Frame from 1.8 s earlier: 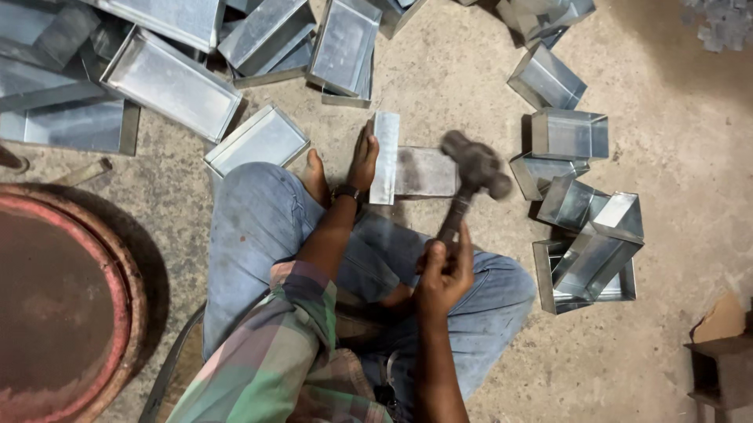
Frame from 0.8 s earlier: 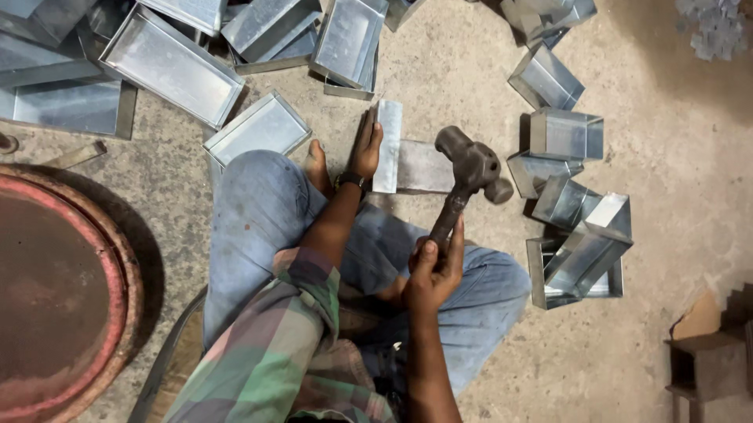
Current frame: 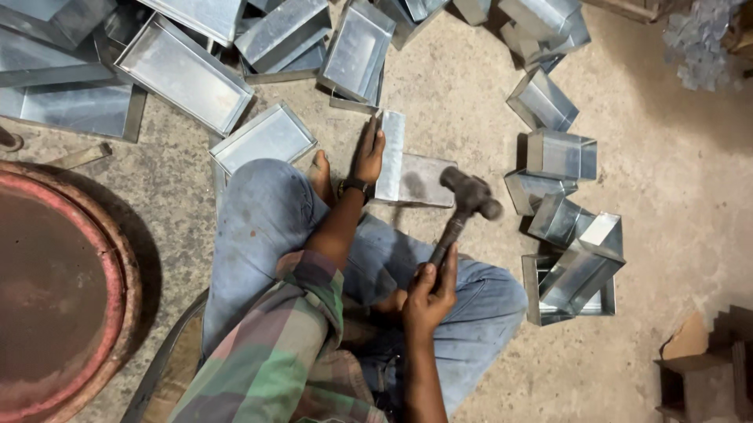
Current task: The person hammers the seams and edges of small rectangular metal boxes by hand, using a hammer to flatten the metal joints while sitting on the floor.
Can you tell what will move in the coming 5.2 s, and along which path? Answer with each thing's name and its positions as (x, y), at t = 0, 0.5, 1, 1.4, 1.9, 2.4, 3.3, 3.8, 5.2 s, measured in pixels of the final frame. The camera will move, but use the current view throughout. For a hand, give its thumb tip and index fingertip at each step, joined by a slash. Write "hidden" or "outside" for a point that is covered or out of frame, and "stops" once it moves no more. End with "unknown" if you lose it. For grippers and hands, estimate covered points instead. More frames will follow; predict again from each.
ball-peen hammer: (460, 216) (429, 221) (479, 163) (468, 164) (441, 172) (424, 171) (437, 179) (439, 238) (401, 259)
rectangular sheet-metal box: (389, 155) (385, 157) (381, 176) (383, 175) (386, 164) (387, 160) (383, 157) (385, 189) (378, 187)
left hand: (380, 134)/(373, 117) (377, 134)/(370, 119) (379, 156)/(370, 134) (378, 155)/(372, 133) (381, 142)/(376, 122) (380, 137)/(378, 118) (384, 125)/(373, 108) (383, 157)/(379, 146) (388, 153)/(371, 133)
right hand: (428, 266)/(448, 247) (408, 268)/(422, 248) (443, 222)/(462, 203) (436, 217)/(453, 199) (424, 224)/(438, 204) (414, 213)/(424, 196) (426, 222)/(439, 205) (419, 294)/(433, 276) (388, 301)/(399, 283)

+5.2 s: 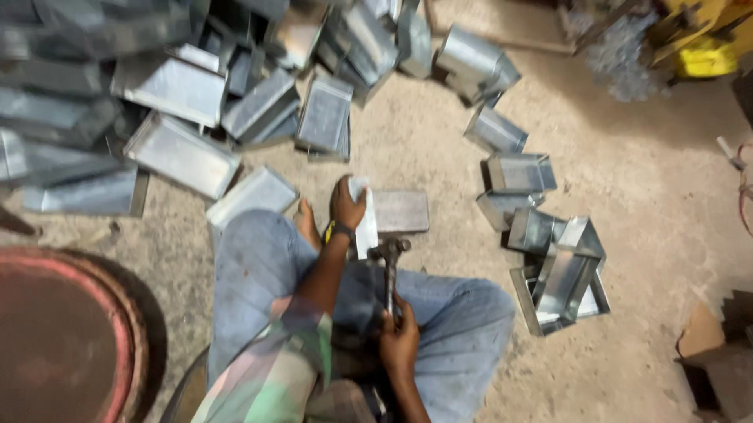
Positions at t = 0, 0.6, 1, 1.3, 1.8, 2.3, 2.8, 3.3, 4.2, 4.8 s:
ball-peen hammer: (391, 273) (429, 276) (457, 259) (526, 241) (461, 240) (462, 232) (451, 226) (493, 233) (485, 242) (470, 237)
rectangular sheet-metal box: (362, 216) (343, 162) (407, 187) (395, 207) (389, 209) (401, 192) (407, 195) (389, 196) (403, 211) (405, 207)
left hand: (366, 185)/(349, 171) (357, 163)/(334, 128) (423, 204)/(433, 169) (410, 220)/(415, 197) (398, 210)/(410, 193) (360, 199)/(358, 174) (368, 205)/(361, 182) (344, 198)/(344, 178) (401, 208)/(404, 198) (406, 210)/(405, 192)
right hand: (384, 313)/(392, 295) (419, 305)/(430, 290) (444, 295)/(454, 283) (493, 284)/(512, 273) (452, 278)/(464, 263) (441, 273)/(463, 256) (430, 267)/(450, 251) (462, 269)/(484, 255) (467, 280)/(485, 264) (458, 273)/(472, 260)

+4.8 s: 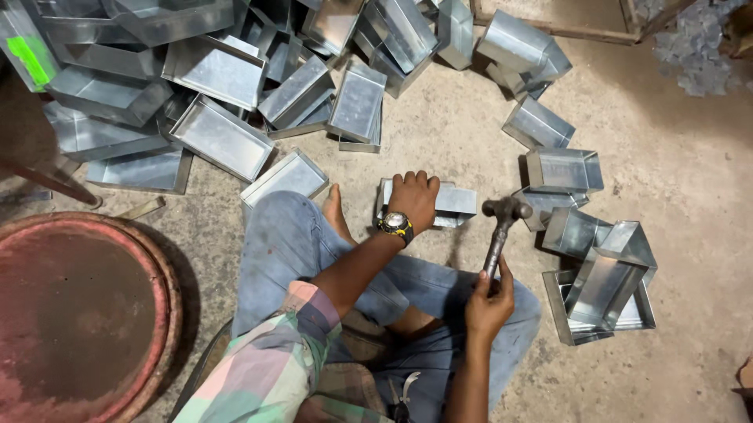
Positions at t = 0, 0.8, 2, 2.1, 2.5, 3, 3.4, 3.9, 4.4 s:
ball-peen hammer: (499, 235) (480, 249) (478, 234) (479, 236) (477, 255) (485, 263) (482, 245) (478, 256) (473, 261)
rectangular sheet-metal box: (428, 202) (397, 114) (280, 171) stops
rectangular sheet-metal box: (573, 233) (573, 233) (573, 233) (573, 233) (530, 249) (507, 254) stops
rectangular sheet-metal box: (564, 170) (564, 170) (564, 170) (564, 170) (564, 170) (533, 194) (506, 168) (446, 203) (428, 207)
left hand: (431, 205)/(430, 187) (380, 111)/(370, 114) (551, 250)/(587, 224) (553, 251)/(586, 228) (498, 253)/(507, 238) (533, 212)/(523, 210) (495, 184)/(494, 184) (434, 212)/(433, 194) (400, 198)/(400, 195)
right hand: (485, 273)/(501, 259) (474, 274)/(486, 259) (468, 294)/(472, 271) (465, 296)/(470, 273) (470, 293)/(478, 271) (474, 290)/(487, 260) (474, 278)/(484, 257) (478, 275)/(482, 262) (470, 280)/(479, 269)

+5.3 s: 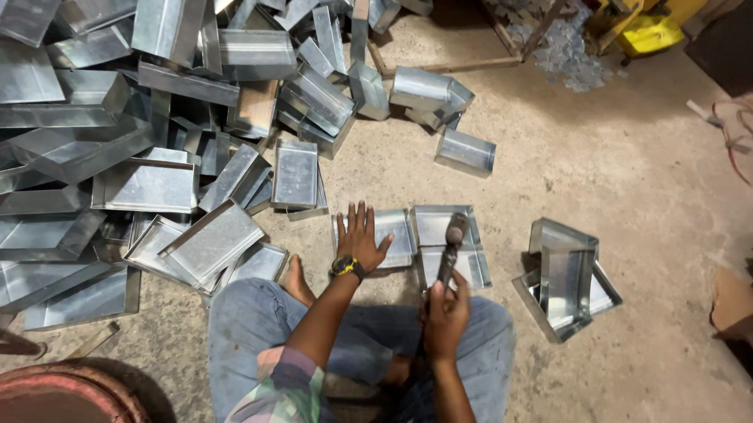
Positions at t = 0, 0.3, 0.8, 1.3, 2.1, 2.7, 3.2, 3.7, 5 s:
ball-peen hammer: (449, 255) (448, 261) (431, 252) (433, 257) (430, 261) (442, 255) (434, 257) (423, 253) (438, 258)
rectangular sheet-metal box: (374, 239) (370, 231) (367, 232) (365, 263) (367, 273) (361, 234) (357, 221) (352, 230) (359, 268)
left hand: (393, 235)/(369, 205) (386, 228)/(365, 196) (382, 228)/(364, 194) (381, 272)/(366, 225) (378, 252)/(368, 233) (378, 244)/(359, 198) (379, 239)/(360, 195) (378, 246)/(358, 201) (368, 251)/(369, 232)
right hand: (436, 287)/(443, 272) (438, 287)/(439, 274) (428, 272)/(432, 264) (430, 284)/(436, 269) (428, 276)/(435, 266) (438, 285)/(441, 271) (433, 279)/(438, 267) (423, 277)/(429, 266) (436, 281)/(435, 274)

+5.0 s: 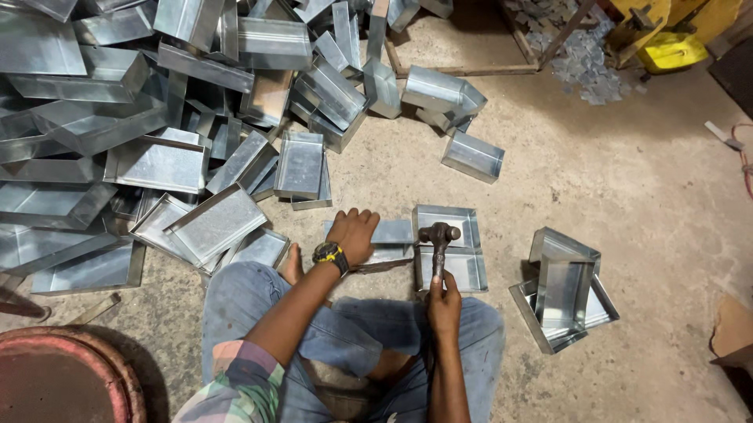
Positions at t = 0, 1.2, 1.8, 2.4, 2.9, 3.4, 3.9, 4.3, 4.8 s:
ball-peen hammer: (439, 255) (439, 259) (446, 253) (378, 230) (392, 244) (469, 232) (441, 268) (476, 251) (417, 239)
rectangular sheet-metal box: (369, 240) (368, 239) (368, 237) (388, 234) (386, 230) (365, 233) (380, 228) (365, 238) (359, 239)
left hand: (372, 242)/(374, 224) (374, 241)/(371, 222) (336, 246)/(320, 222) (356, 240)/(344, 222) (360, 247)/(346, 222) (368, 217)/(368, 212) (350, 225)/(347, 208) (374, 239)/(373, 209) (359, 236)/(363, 223)
right hand: (435, 277)/(435, 272) (432, 279)/(434, 266) (436, 287)/(440, 272) (384, 262)/(395, 251) (391, 273)/(403, 260) (454, 271)/(478, 243) (441, 299)/(452, 278) (470, 286)/(485, 262) (421, 266)/(430, 244)

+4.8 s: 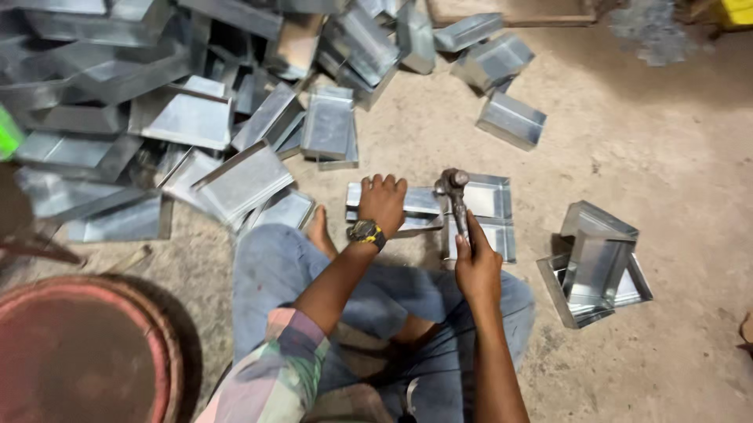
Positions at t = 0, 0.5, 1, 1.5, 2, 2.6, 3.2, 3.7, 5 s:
ball-peen hammer: (459, 209) (477, 221) (480, 221) (522, 206) (473, 203) (455, 227) (469, 215) (479, 225) (423, 207)
rectangular sheet-metal box: (394, 204) (392, 206) (394, 200) (435, 193) (435, 192) (430, 195) (393, 205) (397, 199) (422, 198)
left hand: (395, 202)/(399, 188) (394, 201)/(398, 190) (395, 203)/(397, 188) (404, 206)/(398, 183) (404, 209)/(395, 186) (396, 205)/(392, 185) (402, 208)/(405, 192) (351, 199)/(340, 175) (391, 204)/(384, 195)
right hand: (461, 238)/(472, 215) (473, 248)/(489, 225) (465, 254)/(481, 233) (508, 255)/(554, 217) (467, 249)/(480, 215) (454, 269)/(466, 240) (466, 245)/(476, 227) (470, 258)/(491, 230) (430, 250)/(439, 217)

